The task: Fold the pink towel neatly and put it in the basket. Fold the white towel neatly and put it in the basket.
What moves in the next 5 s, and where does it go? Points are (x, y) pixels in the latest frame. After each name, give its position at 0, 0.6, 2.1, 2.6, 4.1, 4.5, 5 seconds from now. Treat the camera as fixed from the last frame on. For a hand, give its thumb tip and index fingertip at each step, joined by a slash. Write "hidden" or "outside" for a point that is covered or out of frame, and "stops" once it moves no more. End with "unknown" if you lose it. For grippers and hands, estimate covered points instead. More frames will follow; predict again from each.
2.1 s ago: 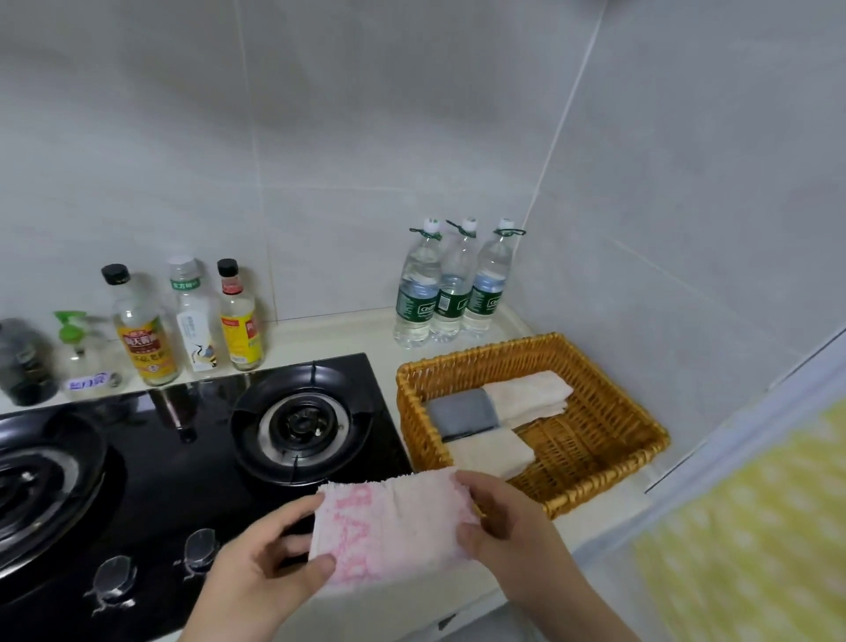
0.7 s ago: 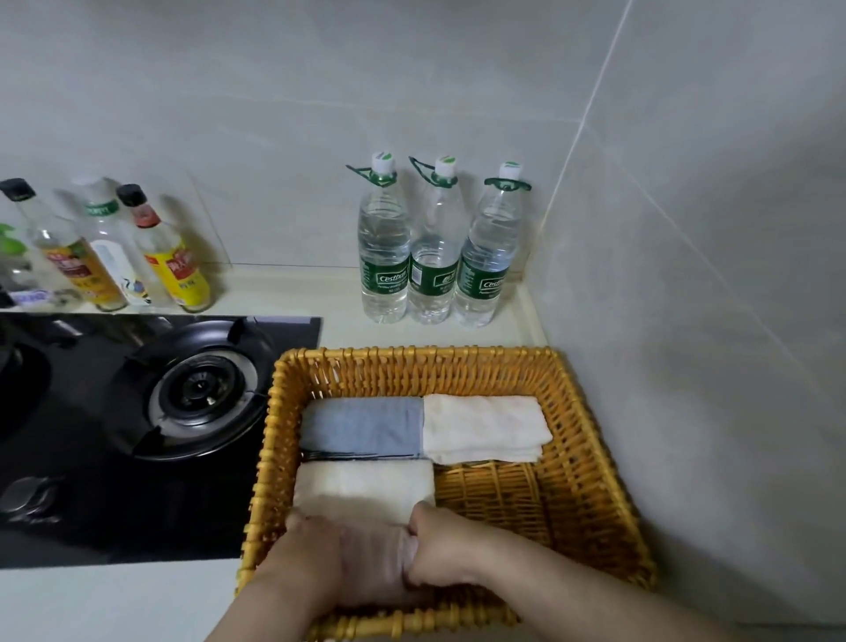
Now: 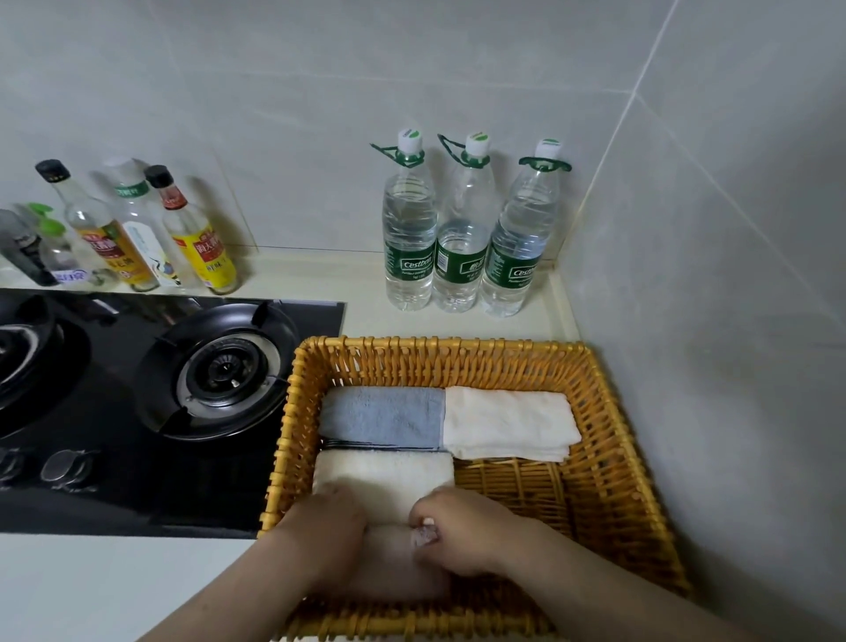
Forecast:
left hand: (349, 543)/(358, 515) (327, 568)/(338, 543) unknown
right hand: (416, 546)/(417, 534) (426, 569)/(429, 556) outside outside outside outside outside

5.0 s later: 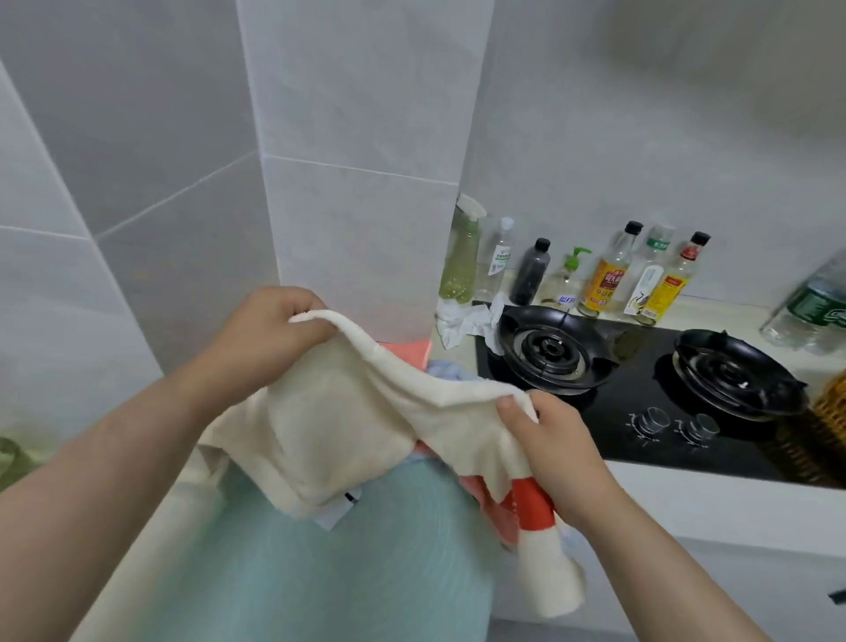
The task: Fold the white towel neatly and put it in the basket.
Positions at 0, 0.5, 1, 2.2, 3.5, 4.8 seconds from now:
white towel with red lettering: (390, 410) (359, 561) (343, 622) outside (341, 607) (390, 617)
left hand: (336, 324)/(331, 336) (322, 452)/(324, 467) (313, 588)/(330, 580) (277, 601)/(258, 601) (211, 616)/(202, 619) (290, 609)/(297, 613)
right hand: (502, 397)/(506, 424) (400, 500)/(382, 487) (351, 556)/(334, 523) (373, 570)/(361, 546) (394, 509)/(392, 531) (314, 608)/(294, 628)

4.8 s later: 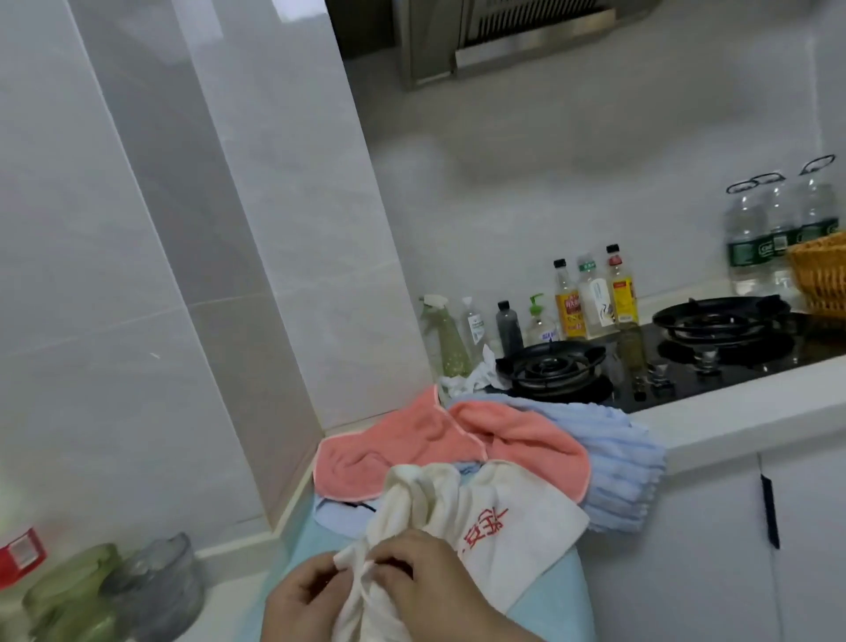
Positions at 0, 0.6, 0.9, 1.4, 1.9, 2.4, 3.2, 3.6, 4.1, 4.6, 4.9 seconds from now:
white towel with red lettering: (443, 529) (437, 572) (423, 585) (418, 581) (418, 543) (301, 467) (319, 420) (373, 511) (426, 540) (422, 588) (419, 629)
left hand: (359, 581)/(364, 571) (375, 587)/(380, 574) (376, 585)/(388, 581) (360, 577)/(365, 565) (310, 559)/(314, 543) (77, 355)/(101, 360) (49, 321)/(68, 354) (197, 429)/(193, 456) (311, 497)/(297, 495) (352, 542)/(356, 561) outside
right hand: (375, 552)/(360, 564) (380, 562)/(372, 561) (384, 568)/(378, 579) (389, 482)/(389, 496) (462, 401)/(454, 401) (483, 311)/(474, 324) (483, 212)/(465, 213) (497, 363)/(492, 365) (508, 456)/(486, 456) (452, 534)/(445, 526) (527, 583)/(520, 591)

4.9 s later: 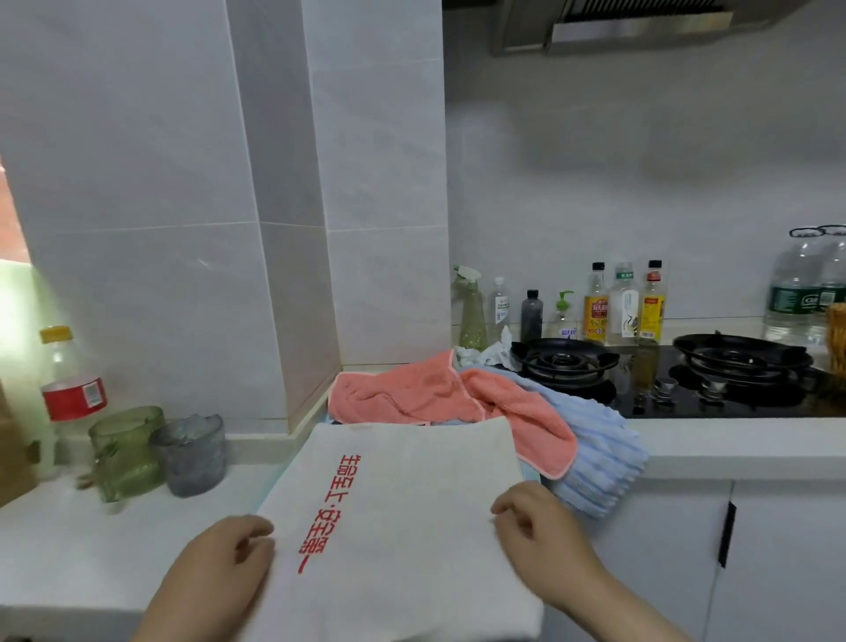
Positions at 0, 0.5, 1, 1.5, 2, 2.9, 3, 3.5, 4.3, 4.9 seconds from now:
white towel with red lettering: (403, 529) (388, 556) (392, 554) (392, 540) (395, 555) (387, 570) (385, 554) (392, 518) (390, 506) (392, 505)
left hand: (273, 545)/(279, 536) (241, 639)/outside (214, 636)/outside (194, 590)/(218, 572) (183, 622)/(202, 616) (213, 564)/(213, 577) (218, 540)/(221, 555) (284, 477)/(282, 488) (290, 448)/(279, 470) (261, 509)/(257, 516)
right hand: (499, 520)/(492, 522) outside outside/(519, 621) (558, 620)/(549, 598) outside/(550, 615) (568, 511)/(556, 515) (555, 484)/(542, 493) (510, 453)/(500, 456) (495, 431)/(501, 435) (534, 519)/(540, 508)

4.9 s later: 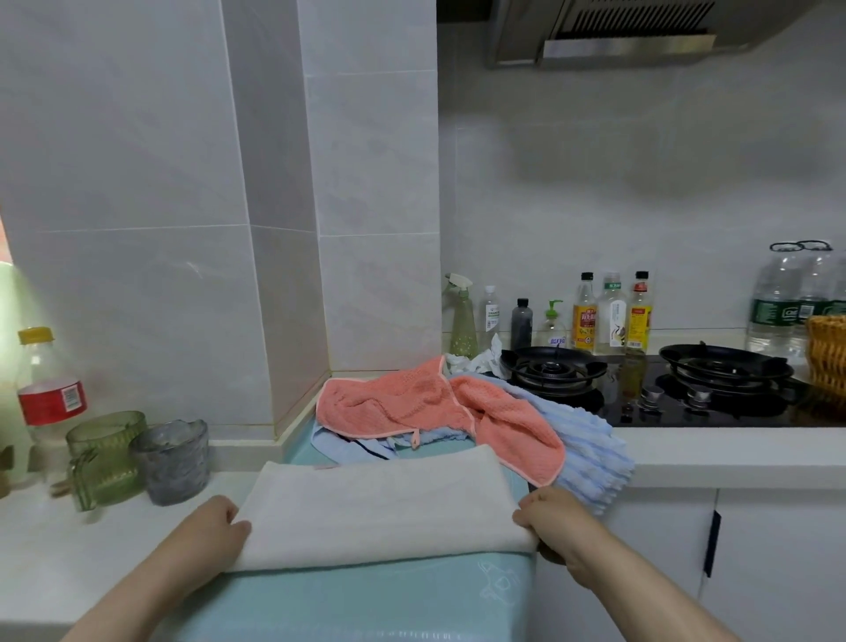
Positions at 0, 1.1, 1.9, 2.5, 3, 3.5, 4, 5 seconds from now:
white towel with red lettering: (379, 512) (388, 505) (361, 513) (305, 507) (306, 512) (328, 516) (320, 494) (374, 517)
left hand: (245, 517)/(240, 524) (442, 539)/(407, 473) (394, 459)/(396, 461) (259, 489)/(277, 452) (284, 472)/(288, 434) (312, 496)/(313, 463) (298, 452)/(281, 377) (323, 514)/(334, 496)
right hand: (522, 527)/(527, 516) (485, 457)/(471, 414) (420, 526)/(432, 494) (352, 534)/(340, 475) (346, 485)/(347, 475) (357, 498)/(375, 465) (357, 468)/(334, 442) (434, 500)/(424, 484)

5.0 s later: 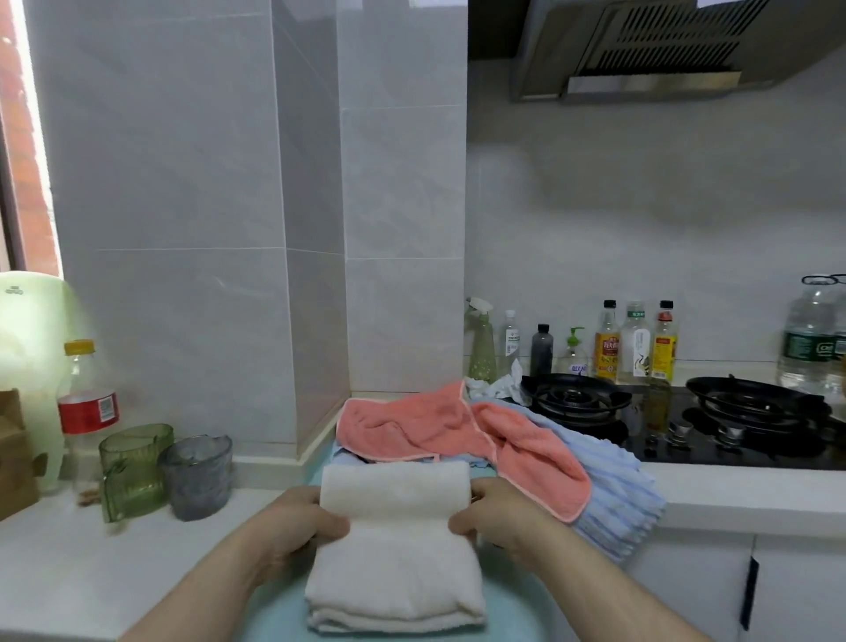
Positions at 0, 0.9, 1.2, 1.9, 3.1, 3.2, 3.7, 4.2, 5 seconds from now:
white towel with red lettering: (397, 545) (398, 530) (399, 544) (403, 567) (392, 530) (390, 530) (392, 519) (396, 516) (393, 508)
left hand: (346, 540)/(356, 521) (337, 532)/(355, 503) (359, 478)/(359, 507) (348, 569)/(354, 545) (365, 544)/(355, 493) (358, 553)/(352, 490) (350, 524)/(338, 483) (339, 536)/(339, 485) (344, 531)/(345, 473)
right hand: (458, 531)/(449, 513) (466, 520)/(444, 485) (449, 478)/(442, 499) (461, 576)/(443, 547) (437, 525)/(432, 487) (443, 545)/(431, 485) (447, 530)/(445, 481) (458, 535)/(450, 480) (458, 549)/(450, 483)

